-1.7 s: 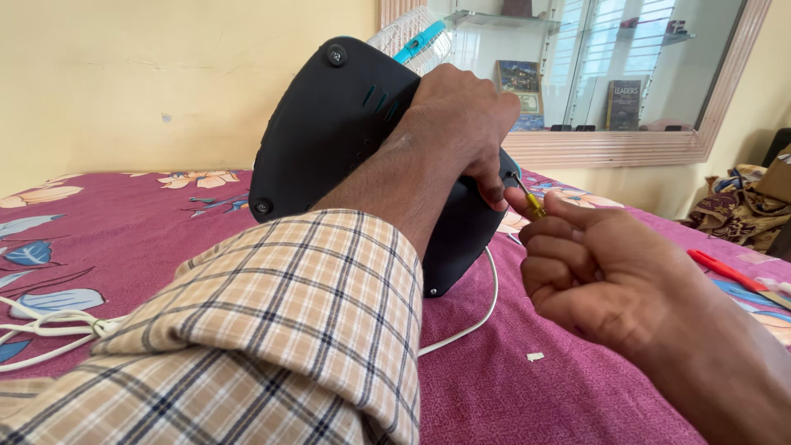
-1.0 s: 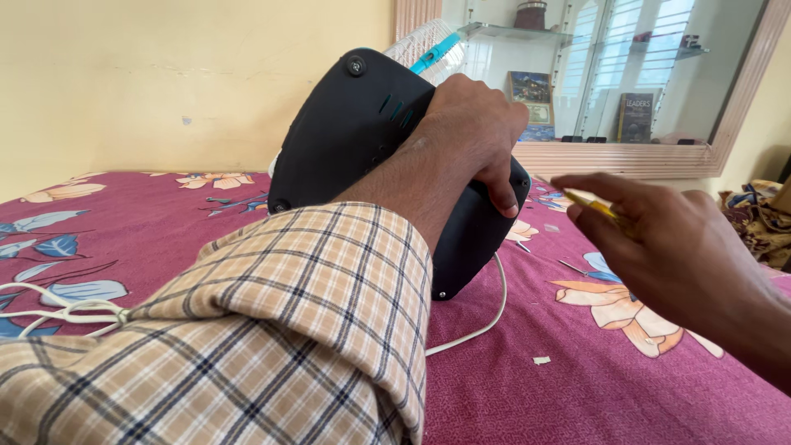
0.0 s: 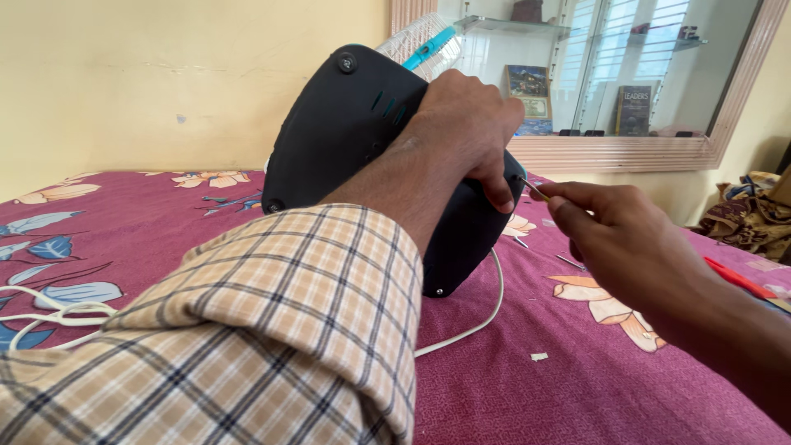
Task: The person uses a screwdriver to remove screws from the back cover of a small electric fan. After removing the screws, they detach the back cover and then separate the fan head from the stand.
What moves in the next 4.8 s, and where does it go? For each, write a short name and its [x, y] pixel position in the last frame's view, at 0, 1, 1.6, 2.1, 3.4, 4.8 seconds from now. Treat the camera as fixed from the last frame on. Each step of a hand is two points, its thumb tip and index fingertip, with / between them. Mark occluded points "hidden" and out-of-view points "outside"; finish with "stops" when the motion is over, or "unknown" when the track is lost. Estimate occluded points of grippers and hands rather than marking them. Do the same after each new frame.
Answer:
small teal table fan with black base: [386, 148] [385, 154] [388, 164] [403, 172] [406, 167] [406, 164]
yellow-handled screwdriver: [551, 201] [544, 209] [595, 211] [589, 219] [564, 208] [571, 215]
left hand: [504, 219]/[489, 135] [499, 225]/[483, 144] [491, 204]/[497, 118] [339, 173]/[208, 190] [383, 195]/[380, 196] [384, 194]/[375, 191]
right hand: [559, 205]/[550, 198] [570, 204]/[530, 192] [591, 220]/[593, 201] [574, 225]/[573, 200] [572, 220]/[568, 208] [582, 201]/[545, 214]

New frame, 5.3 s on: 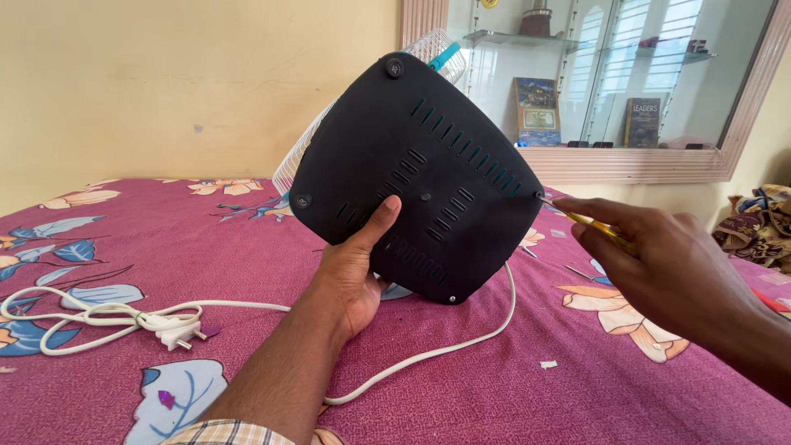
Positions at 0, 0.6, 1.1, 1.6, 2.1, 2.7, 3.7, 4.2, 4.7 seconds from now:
yellow-handled screwdriver: [596, 226] [575, 221] [570, 212] [567, 222] [573, 233] [566, 233] [571, 222] [569, 213] [565, 219]
right hand: [577, 235]/[574, 213] [574, 232]/[567, 208] [583, 225]/[575, 219] [571, 222]/[555, 222] [581, 218]/[546, 228] [585, 218]/[536, 215] [572, 232]/[568, 216] [581, 222]/[582, 217] [570, 216]/[556, 237]

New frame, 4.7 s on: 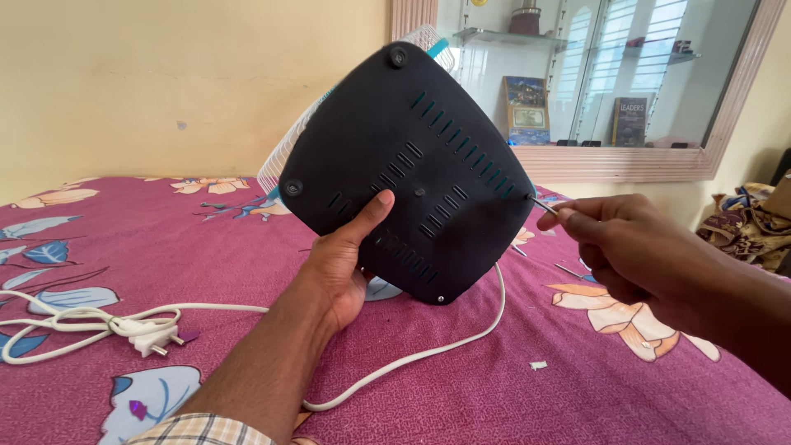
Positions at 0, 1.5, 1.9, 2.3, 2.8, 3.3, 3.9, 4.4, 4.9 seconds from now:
small teal table fan with black base: [404, 169] [387, 171] [389, 170] [386, 169] [392, 170] [357, 168] [334, 177] [326, 171] [323, 173]
yellow-handled screwdriver: [559, 215] [554, 252] [528, 279] [547, 299] stops
left hand: [387, 200]/[384, 203] [347, 183]/[347, 196] [345, 183]/[345, 199] [302, 180]/[334, 211] [306, 180]/[336, 215] [238, 177]/[298, 204] [197, 182]/[265, 199] [175, 171]/[255, 182] [168, 166]/[275, 180]
right hand: [563, 212]/[549, 233] [548, 256]/[543, 260] [521, 286]/[525, 273] [565, 173]/[545, 195] [487, 201]/[470, 194] [461, 222]/[452, 197] [429, 252]/[430, 211] [447, 167]/[442, 154] [422, 167]/[423, 173]

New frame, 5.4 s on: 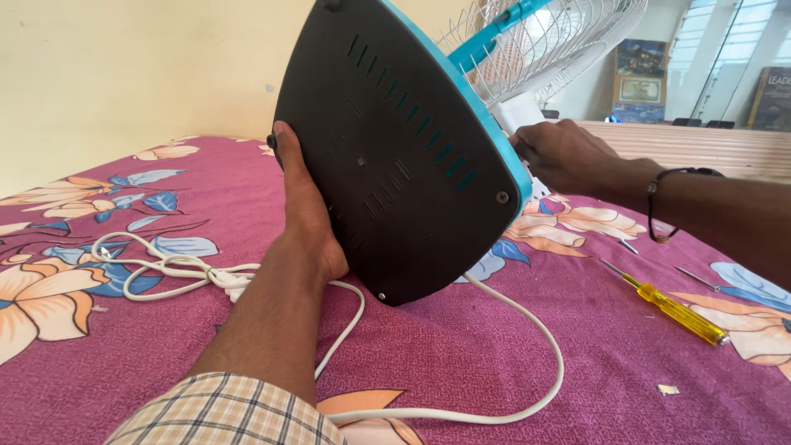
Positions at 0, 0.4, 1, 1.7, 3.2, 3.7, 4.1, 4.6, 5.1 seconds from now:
small teal table fan with black base: [418, 138] [410, 137] [413, 135] [432, 142] [463, 143] [482, 145] [490, 145] [486, 142] [485, 150]
yellow-handled screwdriver: [670, 307] [670, 307] [670, 307] [670, 307] [677, 249] [670, 233] [704, 220] [656, 247] [641, 243]
left hand: [270, 130]/[366, 143] [268, 128]/[370, 135] [270, 136]/[358, 144] [289, 173]/[324, 185] [539, 164]/[533, 112] [581, 178]/[551, 120] [638, 149]/[589, 112] [639, 99]/[572, 125] [638, 105]/[568, 124]
right hand: [511, 142]/[522, 158] [512, 141]/[507, 150] [549, 201]/[556, 190] [645, 237]/[624, 242] [682, 258]/[678, 261] [678, 254]/[665, 236] [711, 237]/[695, 208] [681, 282]/[648, 245] [679, 272]/[643, 255]

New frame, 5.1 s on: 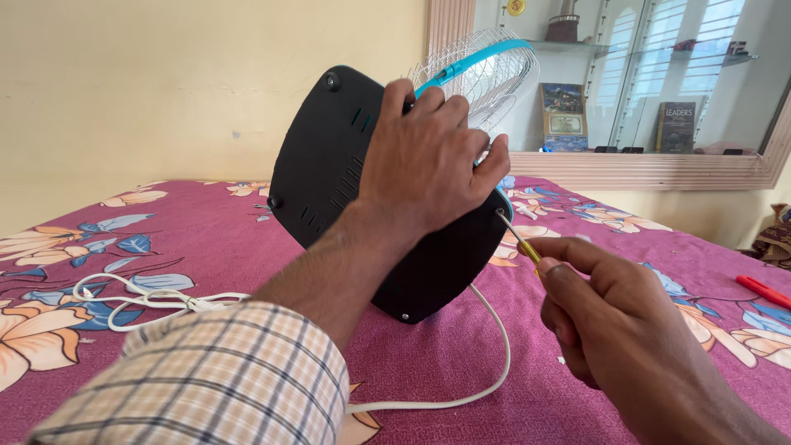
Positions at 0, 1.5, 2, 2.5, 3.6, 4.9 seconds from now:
left hand: [503, 142]/[461, 157] [506, 127]/[458, 174] [507, 122]/[458, 169] [509, 126]/[458, 172] [514, 162]/[465, 146] [506, 144]/[457, 155]
right hand: [552, 271]/[532, 261] [528, 245]/[512, 256] [548, 252]/[537, 227] [533, 254]/[528, 233] [536, 253]/[524, 247] [547, 246]/[526, 230]

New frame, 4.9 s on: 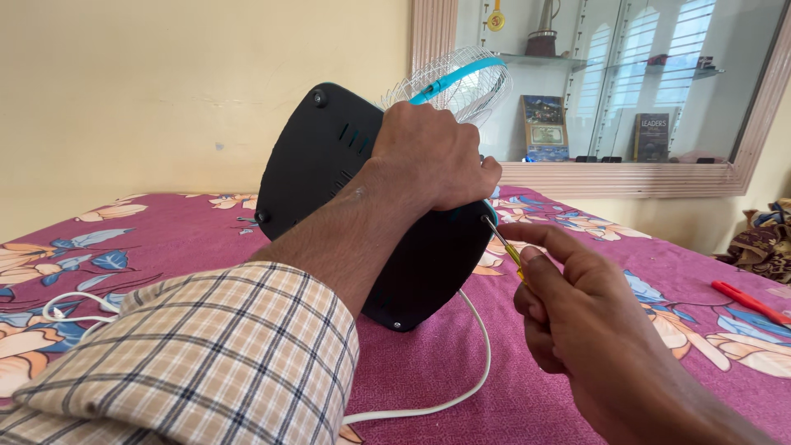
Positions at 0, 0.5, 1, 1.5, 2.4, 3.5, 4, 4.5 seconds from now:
small teal table fan with black base: [381, 193] [379, 194] [379, 198] [381, 196] [381, 195] [383, 199] [374, 195] [385, 208]
yellow-handled screwdriver: [514, 255] [511, 263] [504, 266] [524, 249] [500, 243] [503, 257] [567, 259] [541, 295]
left hand: [489, 160]/[442, 170] [489, 162]/[443, 178] [499, 150]/[447, 175] [501, 141]/[447, 174] [498, 144]/[448, 174] [492, 140]/[454, 180] [496, 132]/[453, 165] [320, 202]/[266, 169]
right hand: [530, 258]/[509, 242] [528, 263]/[498, 281] [519, 259]/[487, 270] [536, 257]/[521, 252] [507, 248]/[487, 271] [515, 255]/[500, 240] [569, 235]/[526, 255] [532, 306]/[529, 279]

